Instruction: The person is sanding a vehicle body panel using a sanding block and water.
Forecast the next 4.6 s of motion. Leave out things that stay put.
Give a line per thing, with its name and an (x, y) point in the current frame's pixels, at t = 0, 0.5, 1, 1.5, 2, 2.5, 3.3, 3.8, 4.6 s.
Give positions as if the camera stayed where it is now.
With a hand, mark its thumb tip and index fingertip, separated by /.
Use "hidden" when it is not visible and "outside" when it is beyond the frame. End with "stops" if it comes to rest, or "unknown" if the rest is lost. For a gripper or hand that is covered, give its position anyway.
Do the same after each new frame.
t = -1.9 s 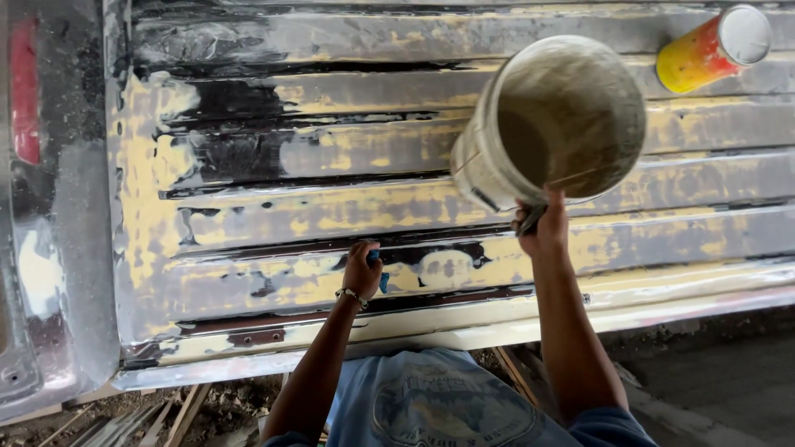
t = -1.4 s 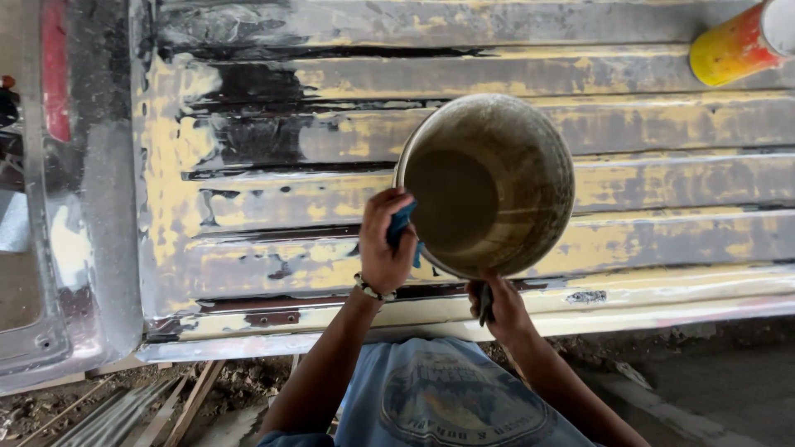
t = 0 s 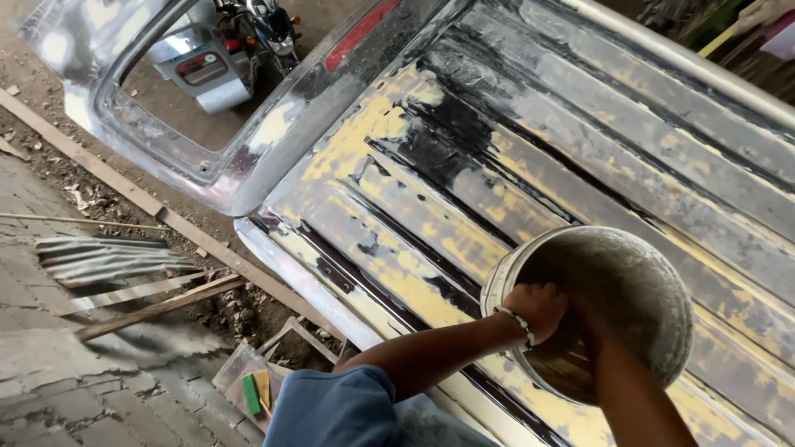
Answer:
blue cloth: hidden hidden hidden hidden (575, 314) (602, 309) (632, 319) (657, 292) (608, 286)
left hand: (552, 314)/(552, 307) (546, 312)/(548, 304) (547, 318)/(554, 304) (544, 315)/(549, 299) (567, 294)/(573, 276) (596, 271)/(612, 285) (637, 336)/(638, 314) (656, 307)/(658, 273) (607, 296)/(602, 256)
right hand: (554, 299)/(550, 295) (569, 346)/(562, 337) (562, 374)/(554, 360) (542, 316)/(535, 302) (582, 325)/(568, 304) (637, 294)/(620, 288) (624, 300)/(606, 280) (635, 312)/(614, 287) (640, 283)/(618, 249)

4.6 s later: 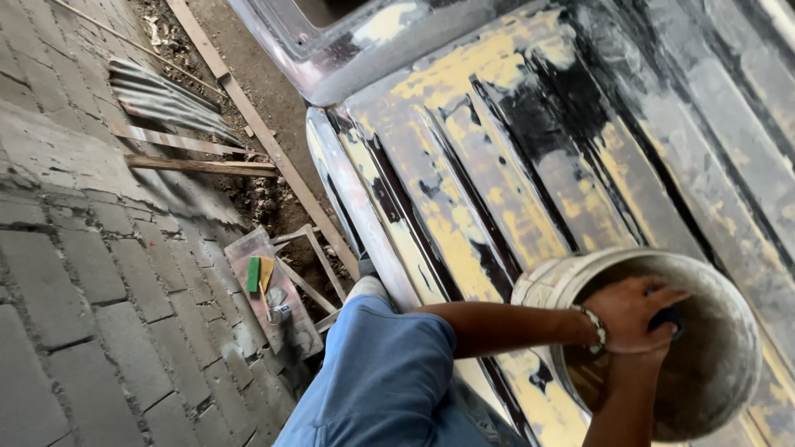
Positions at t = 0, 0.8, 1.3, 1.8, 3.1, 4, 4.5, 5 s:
blue cloth: (671, 323) (680, 311) (503, 177) (368, 173) (371, 164) (337, 174) (355, 164) (336, 185)
small dark sanding block: hidden hidden (508, 148) (356, 166) (339, 153) stops
left hand: (672, 332)/(686, 293) (688, 317)/(684, 309) (504, 152)/(513, 149) (354, 165)/(353, 168) (347, 157)/(335, 151) (347, 160)/(334, 158) (344, 160)/(333, 156) (344, 158)/(330, 151)
right hand: (702, 334)/(697, 292) (715, 314)/(728, 289) (525, 136)/(525, 126) (368, 161)/(365, 148) (369, 174)/(368, 163) (338, 176)/(341, 168) (354, 169)/(350, 157) (328, 172)/(334, 175)

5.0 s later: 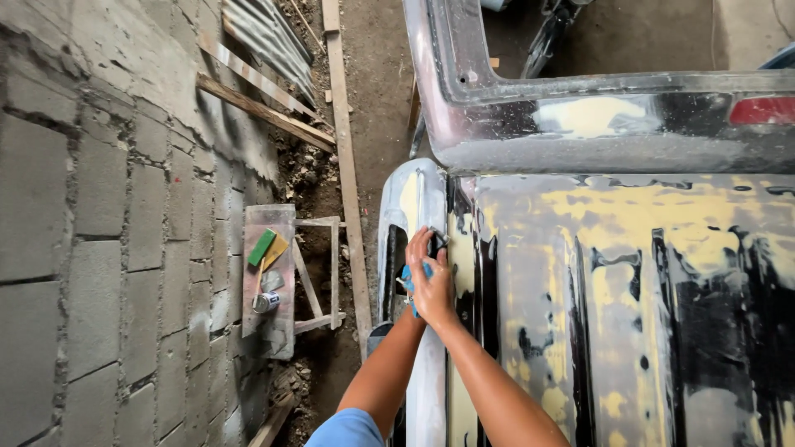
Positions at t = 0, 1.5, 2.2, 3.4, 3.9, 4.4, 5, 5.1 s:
blue cloth: (416, 277) (472, 250) stops
small dark sanding block: (435, 242) (436, 177) (437, 168) (425, 160) (436, 171) (436, 204) (437, 240) (444, 272)
left hand: (444, 250)/(432, 234) (436, 190)/(437, 173) (435, 180)/(436, 169) (427, 170)/(429, 161) (433, 177)/(437, 165) (435, 222)/(446, 204) (438, 263)/(442, 240) (438, 282)/(443, 265)
right hand: (416, 258)/(420, 261) (468, 252)/(474, 240) (467, 251)/(472, 239) (468, 247)/(475, 235) stops

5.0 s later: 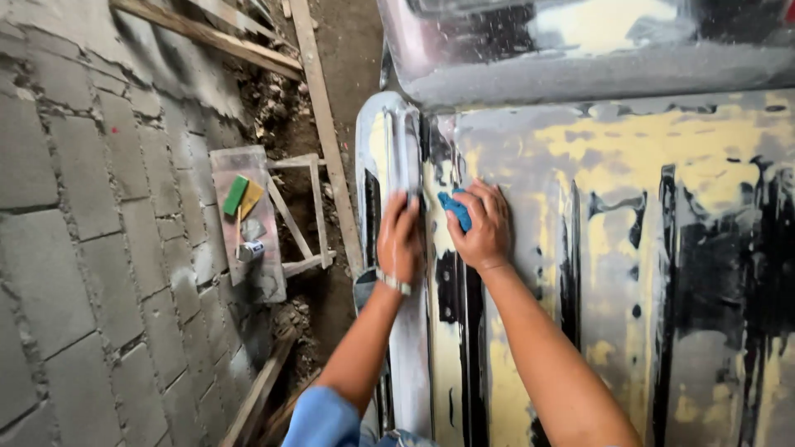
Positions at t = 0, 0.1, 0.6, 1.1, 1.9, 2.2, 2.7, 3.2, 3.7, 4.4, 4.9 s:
blue cloth: (455, 210) (455, 210) (456, 212) (455, 216) (453, 217) (455, 214) (454, 216) (454, 269) stops
small dark sanding block: (411, 201) (421, 237) (415, 239) (413, 211) (411, 249) (416, 233) (422, 219) (406, 226) (403, 268) (392, 238) (390, 253)
left hand: (413, 227)/(416, 202) (414, 248)/(419, 230) (415, 256)/(416, 241) (413, 227)/(415, 211) (404, 255)/(397, 235) (417, 261)/(419, 240) (419, 242)/(420, 228) (405, 240)/(402, 229) (403, 282)/(401, 268) (388, 253)/(384, 240) (386, 265)/(383, 255)
right hand: (450, 211)/(458, 195) (451, 211)/(458, 195) (451, 212)/(457, 198) (445, 221)/(452, 191) (446, 220)/(454, 196) (449, 217)/(456, 194) (453, 221)/(451, 200) (450, 268)/(455, 261) stops

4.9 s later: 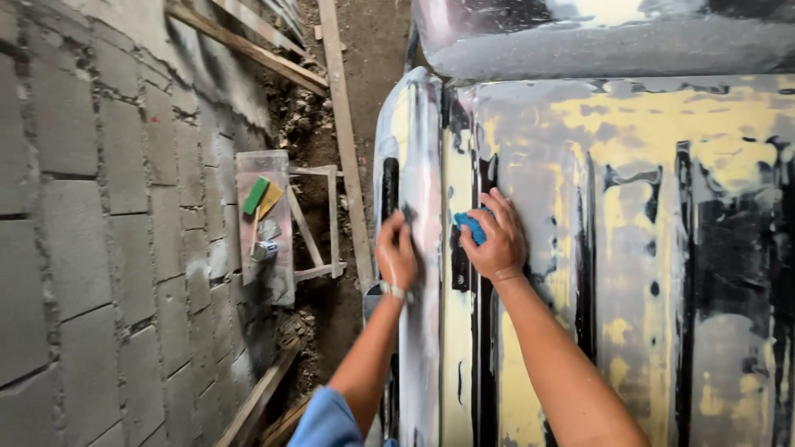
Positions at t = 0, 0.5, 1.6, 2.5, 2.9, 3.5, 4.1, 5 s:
small dark sanding block: (407, 216) (418, 232) (420, 149) (438, 177) (427, 166) (439, 216) (428, 145) (433, 147)
left hand: (403, 228)/(400, 218) (417, 247)/(416, 236) (419, 175)/(419, 162) (442, 191)/(439, 175) (425, 185)/(426, 167) (430, 232)/(438, 211) (422, 166)/(424, 145) (429, 163)/(434, 144)

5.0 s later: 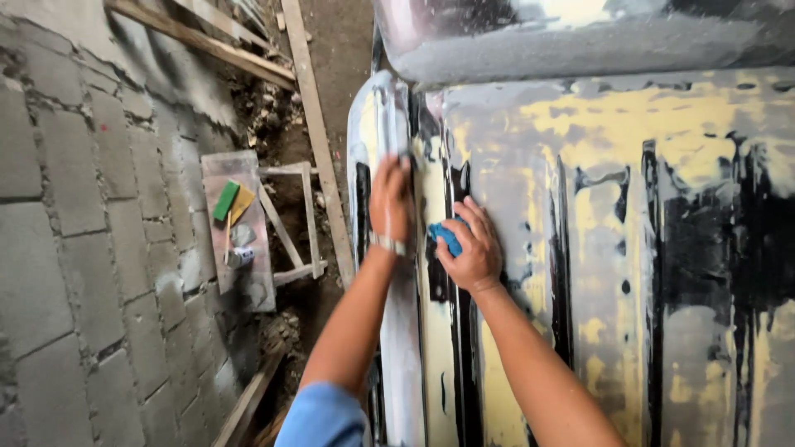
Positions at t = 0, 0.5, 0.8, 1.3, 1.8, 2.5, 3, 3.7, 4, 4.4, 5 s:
small dark sanding block: (404, 163) (413, 163) (402, 170) (401, 185) (397, 184) (404, 205) (417, 302) (425, 305) (404, 238) (393, 222) (397, 237)
left hand: (401, 179)/(405, 160) (404, 172)/(411, 150) (399, 187)/(401, 169) (403, 198)/(402, 184) (398, 196)/(399, 184) (403, 220)/(401, 211) (412, 313)/(417, 296) (414, 327)/(426, 308) (402, 255)/(402, 242) (389, 236)/(387, 226) (395, 254)/(396, 245)

